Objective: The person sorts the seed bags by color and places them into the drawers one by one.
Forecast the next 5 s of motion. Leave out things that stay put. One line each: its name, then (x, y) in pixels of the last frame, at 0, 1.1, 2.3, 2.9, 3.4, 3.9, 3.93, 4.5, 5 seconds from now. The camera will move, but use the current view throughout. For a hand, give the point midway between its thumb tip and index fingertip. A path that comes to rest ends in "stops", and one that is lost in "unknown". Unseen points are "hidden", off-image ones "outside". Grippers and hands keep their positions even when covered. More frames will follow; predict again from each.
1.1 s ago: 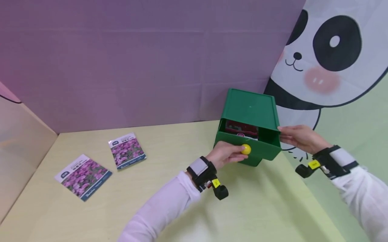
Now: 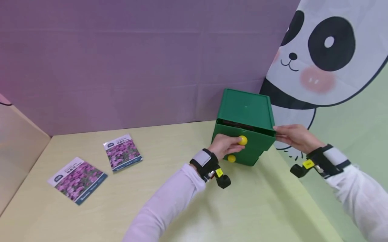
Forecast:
left hand: (243, 139) (244, 134) (237, 143) (238, 148) (239, 146) (240, 147) (239, 147) (239, 151) (242, 159)

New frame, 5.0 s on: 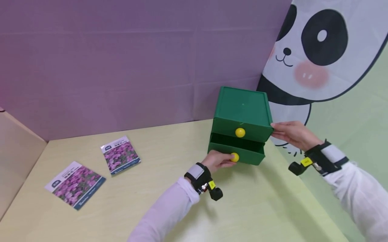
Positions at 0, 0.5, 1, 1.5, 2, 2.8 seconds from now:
green middle drawer with yellow knob: (236, 150) (237, 154) (237, 157) (236, 161) stops
left hand: (235, 156) (236, 166) (236, 172) (235, 179) (233, 183) (233, 184)

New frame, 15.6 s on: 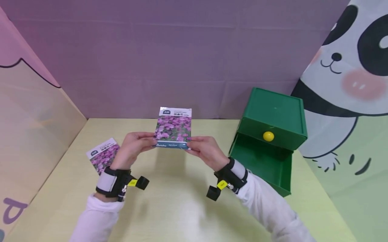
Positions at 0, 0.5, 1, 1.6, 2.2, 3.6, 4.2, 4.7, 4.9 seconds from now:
pink flower seed bag: (173, 128) (178, 130) (184, 132) (191, 134) (200, 136) (217, 148) (225, 154) (233, 158) (235, 159)
left hand: (156, 138) (160, 141) (167, 142) (174, 145) (182, 147) (200, 155) (207, 160) (215, 163) (217, 163)
right hand: (188, 141) (192, 144) (199, 147) (206, 150) (214, 152) (232, 164) (241, 170) (248, 173) (251, 174)

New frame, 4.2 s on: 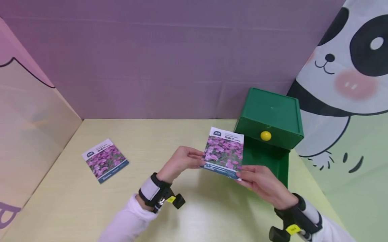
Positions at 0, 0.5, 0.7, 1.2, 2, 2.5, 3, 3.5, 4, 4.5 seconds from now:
pink flower seed bag: (223, 153) (231, 157) (233, 158) (239, 160) (246, 160) (249, 161) (251, 161) (251, 162) (251, 158) (251, 154)
left hand: (206, 160) (213, 162) (215, 163) (221, 165) (228, 164) (231, 163) (233, 162) (235, 162) (234, 158) (236, 151)
right hand: (239, 169) (246, 172) (249, 173) (254, 176) (262, 177) (265, 177) (268, 176) (271, 173) (272, 171) (273, 164)

